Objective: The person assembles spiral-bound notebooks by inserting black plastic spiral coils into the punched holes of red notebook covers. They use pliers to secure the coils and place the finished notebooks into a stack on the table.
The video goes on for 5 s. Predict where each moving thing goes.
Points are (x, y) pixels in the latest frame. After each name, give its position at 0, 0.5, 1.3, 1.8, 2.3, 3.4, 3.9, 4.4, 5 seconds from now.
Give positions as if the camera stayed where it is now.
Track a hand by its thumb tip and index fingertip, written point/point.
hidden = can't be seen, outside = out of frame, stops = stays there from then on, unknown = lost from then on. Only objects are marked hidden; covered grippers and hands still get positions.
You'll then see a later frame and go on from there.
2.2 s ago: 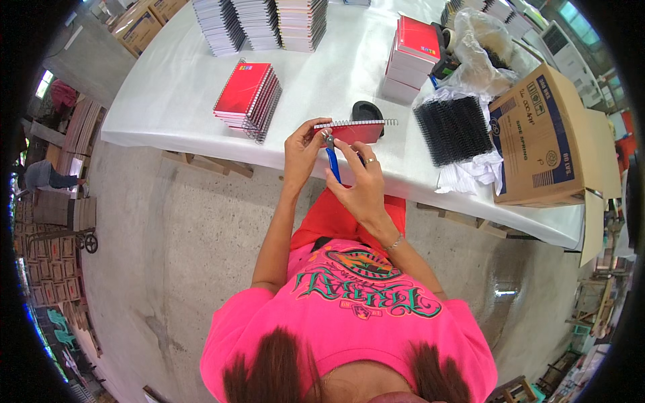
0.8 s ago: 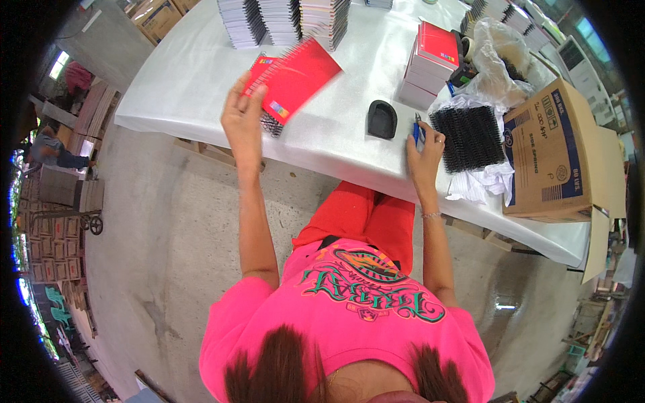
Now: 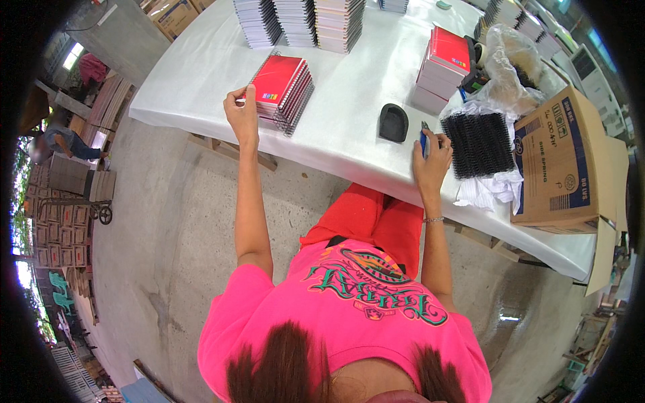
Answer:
red notebook: (450, 49) (450, 49) (450, 49) (452, 51) (423, 109) (361, 137) (356, 137) (361, 135) (363, 132)
black spiral coil: hidden hidden hidden hidden hidden (517, 153) (454, 161) (416, 145) (411, 145)
left hand: (251, 86)/(248, 91) (280, 74)/(258, 63) (313, 84)/(288, 46) (345, 107)/(338, 73) (396, 111)/(393, 90) (383, 151)/(365, 131) (389, 149)/(369, 133) (391, 146)/(373, 132) (390, 144)/(375, 128)
right hand: (419, 145)/(427, 132) (418, 144)/(427, 132) (472, 62)/(481, 66) (458, 54)/(457, 57) (418, 124)/(428, 115) (510, 160)/(515, 159) (455, 145)/(450, 139) (402, 145)/(406, 137) (397, 144)/(400, 136)

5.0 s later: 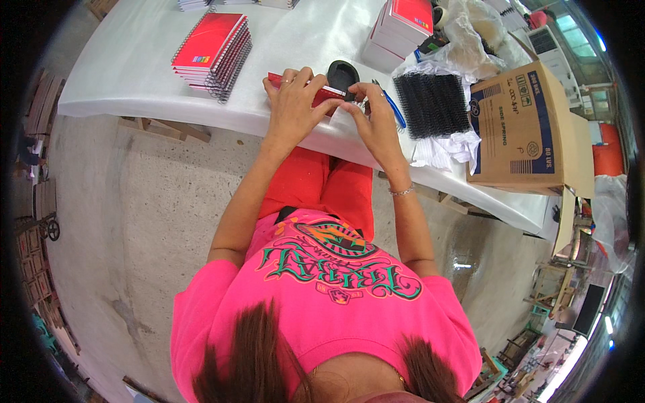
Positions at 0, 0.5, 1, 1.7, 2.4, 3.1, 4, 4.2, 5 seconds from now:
red notebook: (310, 92) (310, 91) (307, 91) (301, 92) (306, 91) (302, 92) (321, 89) (325, 90) (320, 96)
black rubber pad: (343, 78) (343, 78) (346, 80) (347, 100) (339, 88) (323, 86) (341, 82) (347, 72) (323, 68)
black spiral coil: (365, 105) (363, 99) (368, 126) (355, 129) (357, 117) (350, 111) (354, 106) (352, 98) (336, 99)
left hand: (340, 103)/(323, 86) (330, 90)/(312, 63) (322, 101)/(299, 71) (320, 104)/(299, 63) (320, 107)/(301, 61) (321, 106)/(293, 53) (307, 79)/(311, 68) (308, 78)/(310, 65) (307, 76)/(310, 56)
right hand: (349, 103)/(352, 95) (346, 91)/(351, 89) (352, 100)/(348, 79) (366, 100)/(349, 96) (348, 88)/(347, 91) (331, 96)/(338, 96) (361, 83)/(354, 88) (356, 77)/(352, 85) (324, 76)/(335, 80)

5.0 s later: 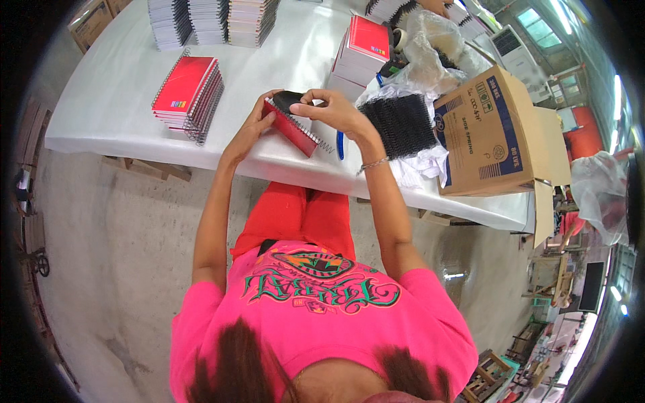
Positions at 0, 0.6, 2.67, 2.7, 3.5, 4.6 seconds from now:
red notebook: (290, 129) (283, 118) (305, 119) (305, 119) (170, 60) (187, 84)
blue-handled pliers: (341, 141) (347, 127) (296, 159) (296, 160) (338, 129) (340, 125)
black spiral coil: (305, 131) (284, 106) (307, 111) (307, 111) (188, 51) hidden
left hand: (277, 111)/(279, 91) (262, 119)/(258, 111) (277, 132)/(283, 117) (278, 131)/(284, 117) (183, 19)/(199, 17) (230, 66)/(208, 28)
right hand: (292, 110)/(303, 113) (321, 136)/(347, 117) (308, 145)/(286, 147) (308, 147)/(288, 148) (337, 136)/(339, 118) (337, 134)/(347, 117)

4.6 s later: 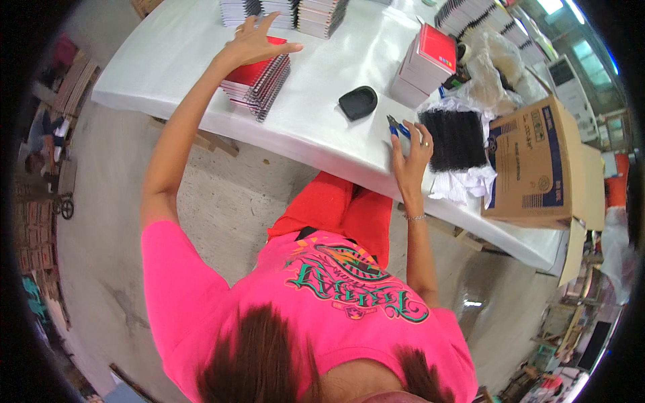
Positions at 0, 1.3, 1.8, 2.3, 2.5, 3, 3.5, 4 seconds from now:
left hand: (298, 54)/(278, 14) (277, 65)/(258, 19) (230, 23)/(210, 17) (226, 105)/(221, 93) (229, 105)/(223, 95) (228, 105)/(224, 98) (228, 104)/(224, 98) (235, 102)/(233, 97)
right hand: (394, 138)/(406, 123) (392, 139)/(398, 130) (359, 135)/(359, 125) (274, 134)/(275, 106) (273, 136)/(272, 107) (273, 141)/(273, 106) (274, 132)/(277, 98) (279, 110)/(281, 77)

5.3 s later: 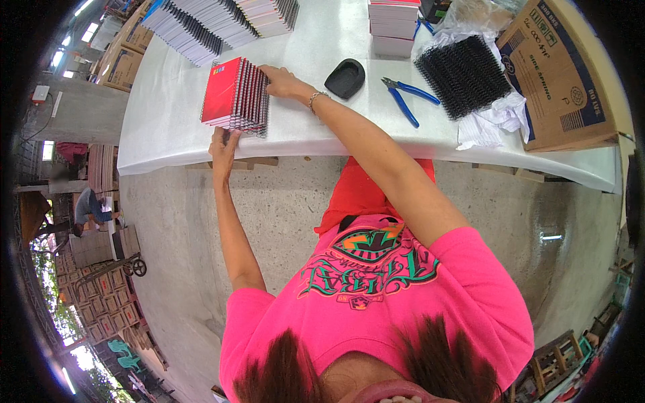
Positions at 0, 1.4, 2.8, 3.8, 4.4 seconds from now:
red notebook: hidden hidden hidden outside (380, 94)
left hand: (237, 129)/(232, 123) (237, 128)/(234, 122) (201, 83)/(221, 82) (167, 110)/(176, 87) (353, 100)/(356, 76)
right hand: (264, 91)/(255, 72) (264, 118)/(262, 65) (281, 94)/(264, 71) outside (405, 112)/(407, 96)

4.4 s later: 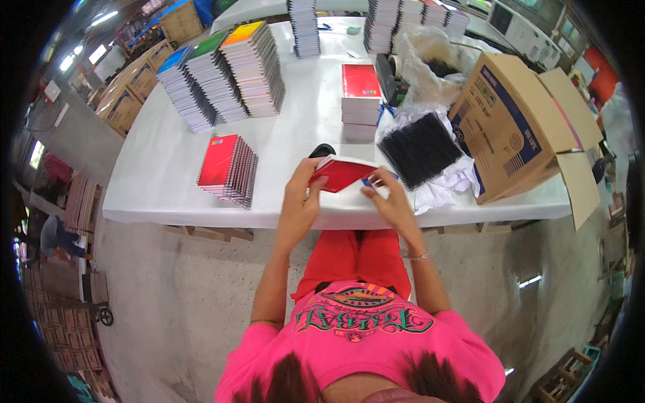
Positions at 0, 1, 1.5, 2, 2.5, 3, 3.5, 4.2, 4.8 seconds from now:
red notebook: (343, 174) (313, 194) (312, 193) (312, 189) (313, 189) (315, 183) (313, 187) (305, 191) (311, 194)
black rubber pad: (321, 152) (321, 152) (321, 152) (321, 152) (321, 152) (321, 152) (321, 152) (332, 182) (336, 187)
black spiral coil: hidden (453, 134) (359, 178) (355, 185) (355, 176) (359, 169) (357, 181) (358, 205) (351, 204)
left hand: (321, 181)/(323, 161) (339, 194)/(317, 184) (337, 195)/(320, 187) (338, 192)/(321, 184) (325, 183)/(316, 170) (315, 182)/(300, 170) (329, 188)/(303, 175) (317, 196)/(292, 175) (321, 200)/(301, 178)
right hand: (364, 188)/(366, 174) (456, 143)/(457, 138) (354, 184)/(352, 173) (349, 191)/(346, 188) (341, 176)/(345, 173) (342, 173)/(339, 168) (338, 181)/(339, 178) (345, 189)/(343, 188) (345, 195)/(346, 189)

